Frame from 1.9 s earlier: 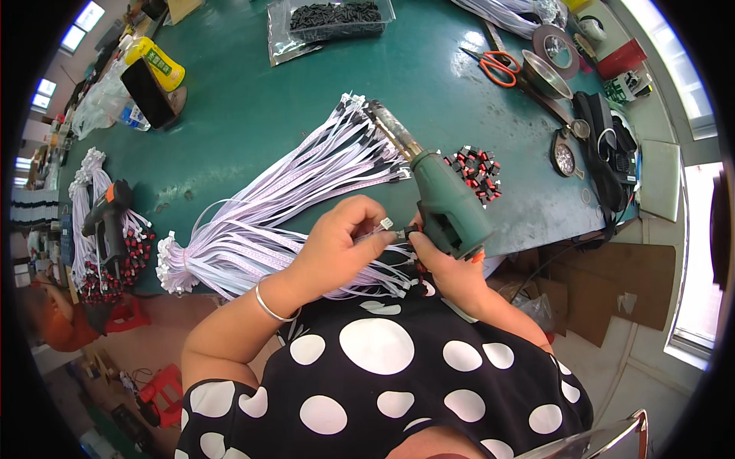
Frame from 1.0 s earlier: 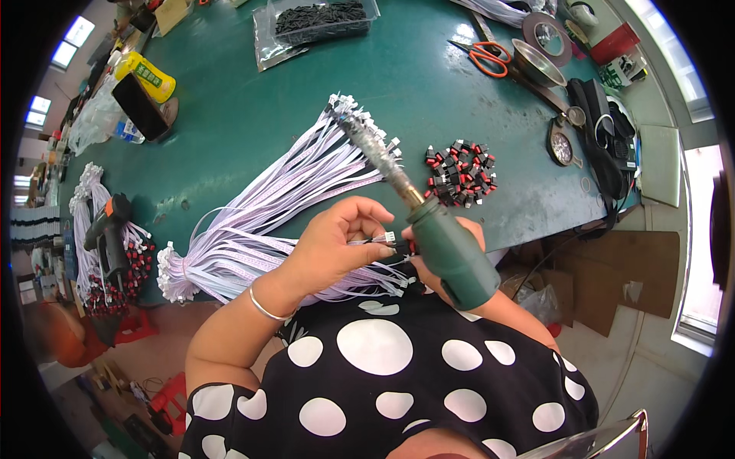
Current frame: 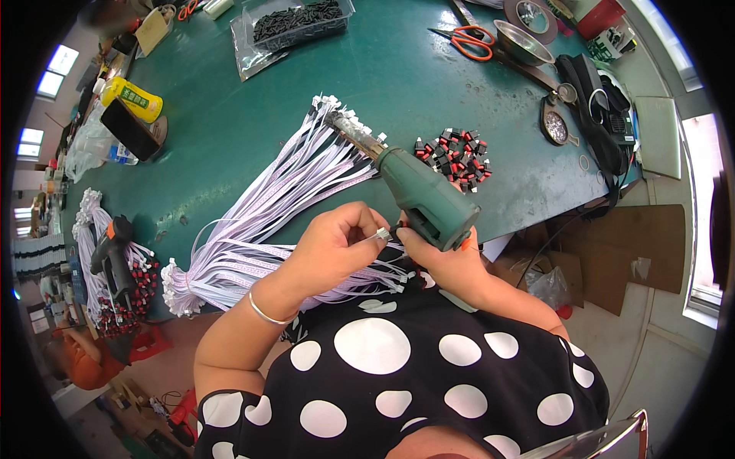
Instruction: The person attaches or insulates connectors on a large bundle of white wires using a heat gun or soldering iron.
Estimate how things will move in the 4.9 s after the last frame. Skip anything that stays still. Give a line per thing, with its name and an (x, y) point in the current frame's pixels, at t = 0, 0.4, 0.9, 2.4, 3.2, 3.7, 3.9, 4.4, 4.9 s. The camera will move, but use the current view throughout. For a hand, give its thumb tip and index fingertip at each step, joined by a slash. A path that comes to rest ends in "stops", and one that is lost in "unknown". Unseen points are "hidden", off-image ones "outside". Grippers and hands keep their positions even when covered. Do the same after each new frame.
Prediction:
green soldering gun: (413, 187) (490, 218) (481, 287) (443, 179) (448, 188) (480, 134) (466, 136) (527, 134) (474, 143)
white ribbon cable with connector: (373, 238) (370, 228) (371, 214) (375, 235) (376, 233) (387, 277) (380, 280) hidden hidden
white ribbon cable with connector: hidden hidden hidden hidden hidden hidden hidden (371, 172) (352, 211)
red and black push-button switch: (397, 229) (394, 220) (392, 207) (411, 229) (414, 243) (413, 284) (414, 286) hidden hidden
left hand: (384, 243)/(371, 242) (380, 236)/(369, 234) (381, 222)/(373, 222) (377, 253)/(375, 242) (387, 245)/(381, 238) (388, 284)/(391, 271) (383, 287)/(394, 259) (368, 183)/(366, 171) (360, 219)/(357, 203)
right hand: (402, 239)/(406, 203) (449, 249)/(451, 210) (467, 297)/(468, 275) (414, 233)/(415, 217) (427, 236)/(424, 216) (496, 156)/(509, 109) (488, 154)/(489, 105) (507, 160)/(529, 122) (425, 199)/(436, 198)

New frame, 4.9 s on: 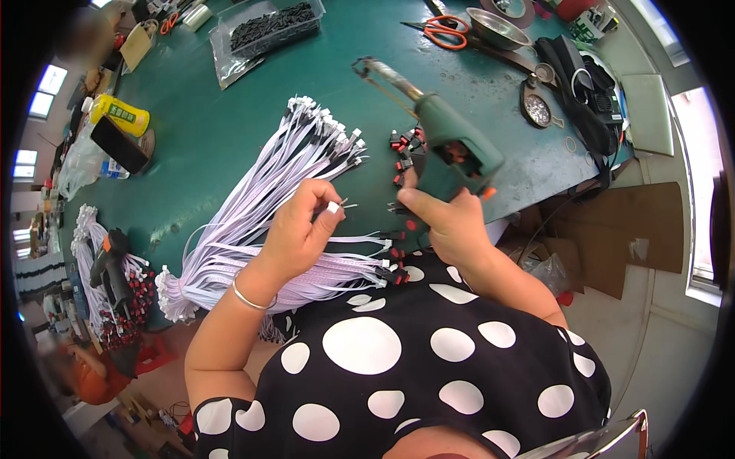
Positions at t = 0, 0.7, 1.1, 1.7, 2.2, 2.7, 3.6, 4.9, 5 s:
green soldering gun: (448, 131) (401, 142) (416, 152) (424, 170) (414, 167) (497, 213) (472, 277) (481, 274) (482, 273)
white ribbon cable with connector: (331, 208) (326, 221) (326, 222) (342, 235) (336, 232) (336, 221) (339, 211) stops
red and black push-button switch: (401, 208) (358, 217) (370, 218) (379, 221) (377, 221) (377, 211) (376, 199) stops
left hand: (340, 215)/(336, 200) (359, 234)/(351, 210) (342, 223)/(344, 215) (354, 243)/(351, 236) (360, 237)/(349, 233) (358, 225)/(353, 225) (360, 213)/(353, 215) stops
right hand: (402, 190)/(413, 189) (368, 214)/(366, 197) (382, 216)/(378, 197) (390, 229)/(385, 204) (387, 226)/(385, 205) (450, 233)/(446, 192) (451, 286)/(455, 261) (463, 277)/(461, 264) (463, 277)/(461, 265)

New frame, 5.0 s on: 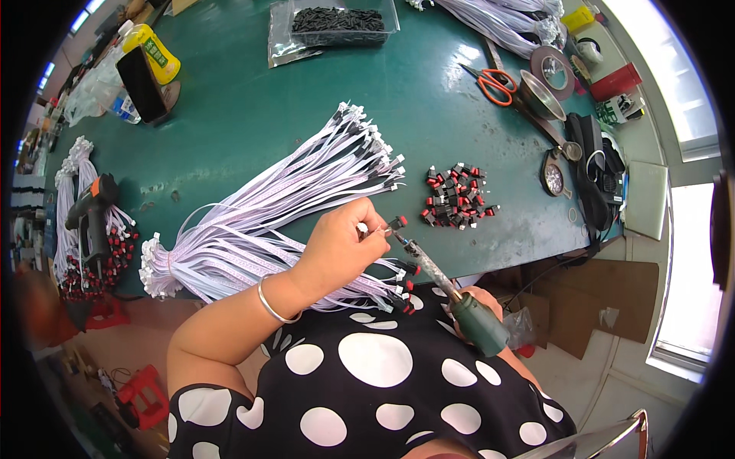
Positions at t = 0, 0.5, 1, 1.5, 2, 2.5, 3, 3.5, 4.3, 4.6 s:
green soldering gun: (471, 313) (469, 314) (462, 208) (460, 198) (454, 202) (449, 205) (440, 239) (434, 253) (446, 257) (438, 262)
white ribbon cable with connector: (362, 228) (364, 230) (367, 253) (371, 251) (373, 243) (383, 257) (382, 251) (389, 257) stops
red and black push-button switch: (397, 223) (399, 224) (408, 248) (417, 245) (408, 248) (410, 254) (411, 256) (407, 266) (412, 262) (407, 273)
left hand: (379, 235)/(373, 235) (379, 236)/(373, 237) (383, 257)/(377, 255) (382, 256)/(384, 244) (391, 255)/(388, 224) (395, 260)/(399, 232) (394, 259)/(388, 259) (397, 262)/(389, 262) (396, 262)/(393, 262) (395, 268)/(393, 267)
right hand: (453, 314)/(453, 302) (454, 314)/(453, 300) (431, 247)/(437, 225) (423, 242)/(428, 233) (416, 249)/(421, 235) (421, 246)/(422, 235) (417, 261)/(425, 232) (416, 260)/(421, 245) (422, 268)/(424, 253) (408, 277)/(430, 239)

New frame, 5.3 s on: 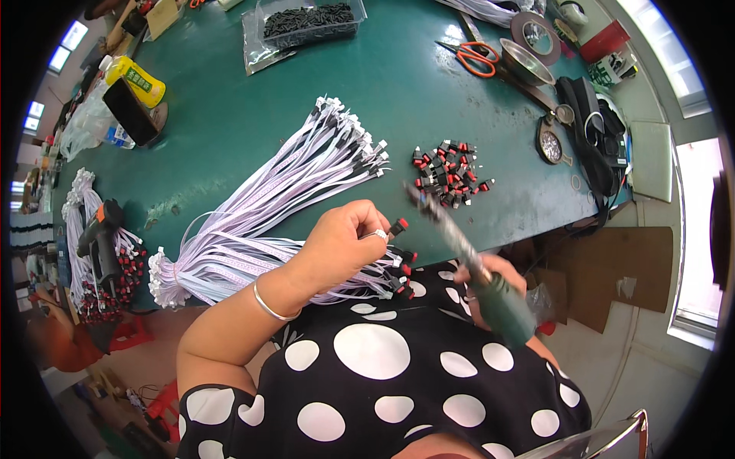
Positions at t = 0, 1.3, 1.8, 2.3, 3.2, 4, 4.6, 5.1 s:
green soldering gun: (494, 296) (498, 305) (478, 250) (478, 299) (630, 240) (442, 200) (439, 197) (445, 208)
white ribbon cable with connector: (378, 234) (379, 230) (373, 236) (373, 223) (353, 226) (379, 261) (372, 246) (374, 245)
red and black push-button switch: (399, 226) (397, 222) (394, 230) (390, 215) (375, 218) (405, 264) (401, 247) (412, 247)
left hand: (382, 243)/(377, 239) (382, 238)/(376, 235) (380, 244)/(374, 241) (379, 233)/(373, 230) (364, 232)/(356, 228) (385, 268)/(384, 265) (381, 254)/(377, 249) (373, 254)/(369, 245)
right hand: (471, 293)/(471, 265) (478, 304)/(474, 283) (443, 259)/(441, 231) (470, 294)/(462, 278) (612, 238)/(617, 202) (417, 258)/(421, 220) (410, 252)/(411, 232) (412, 257)/(412, 243)

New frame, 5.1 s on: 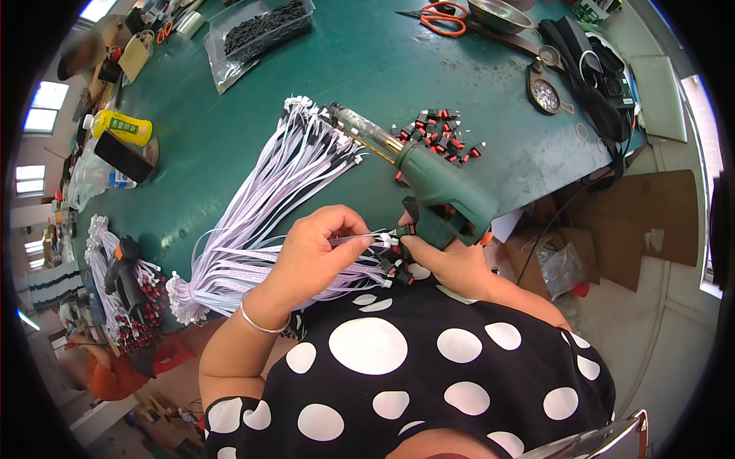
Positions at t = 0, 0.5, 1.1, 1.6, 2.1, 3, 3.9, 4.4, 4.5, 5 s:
green soldering gun: (433, 184) (428, 206) (498, 151) (468, 152) (534, 169) (443, 185) (431, 169) (508, 242) (509, 277) (488, 278)
white ribbon cable with connector: (365, 235) (371, 239) (375, 265) hidden hidden hidden hidden hidden hidden hidden
white ribbon cable with connector: hidden hidden hidden (329, 181) (344, 194) (367, 234) (365, 229) (356, 215) (359, 209) (356, 205)
red and black push-button switch: (404, 231) (401, 238) (401, 266) hidden hidden hidden hidden hidden hidden hidden
red and black push-button switch: hidden hidden hidden hidden (470, 206) (403, 231) (399, 228) (393, 207) (395, 202) (391, 195)
left hand: (365, 245)/(360, 236) (374, 248)/(377, 239) (374, 268)/(388, 257) (321, 192)/(325, 180) (328, 208)/(331, 191) (376, 247)/(369, 241) (381, 236)/(375, 235) (374, 221)/(365, 223) (375, 216)/(368, 216) (374, 210)/(367, 212)
right hand: (405, 242)/(404, 226) (401, 253)/(415, 199) (507, 161)/(518, 117) (491, 161)/(487, 121) (473, 220)/(479, 175) (409, 243)/(404, 217) (407, 229)/(405, 215) (473, 234)/(467, 203) (494, 261)/(496, 228) (465, 288)/(470, 268)

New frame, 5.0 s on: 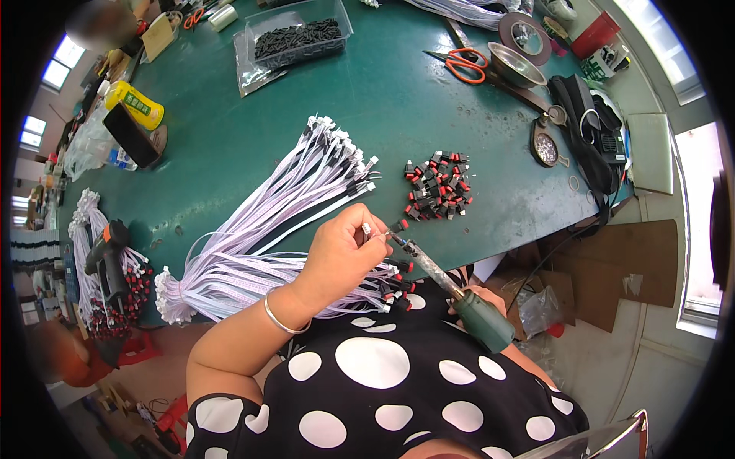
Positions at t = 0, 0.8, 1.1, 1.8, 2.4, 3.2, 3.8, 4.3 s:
green soldering gun: (474, 311) (500, 303) (475, 209) (458, 181) (446, 192) (444, 196) (446, 192) (471, 192)
white ribbon cable with connector: (365, 231) (365, 233) (375, 252) (373, 235) (362, 242) (376, 251) (409, 254) (394, 242)
red and black push-button switch: (400, 226) (398, 227) (408, 243) (415, 231) (399, 243) (401, 248) (426, 244) (418, 234)
left hand: (381, 238)/(375, 239) (381, 240)/(376, 239) (386, 255)/(381, 253) (382, 253)/(379, 239) (382, 251)/(371, 219) (386, 257)/(387, 226) (403, 254)/(409, 239) (393, 252)/(391, 244)
right hand: (452, 320)/(459, 301) (467, 308)/(472, 285) (439, 259)/(443, 226) (419, 231)/(430, 194) (408, 240)/(410, 237) (408, 243)/(410, 240) (427, 230)/(427, 209) (429, 240)/(435, 204)

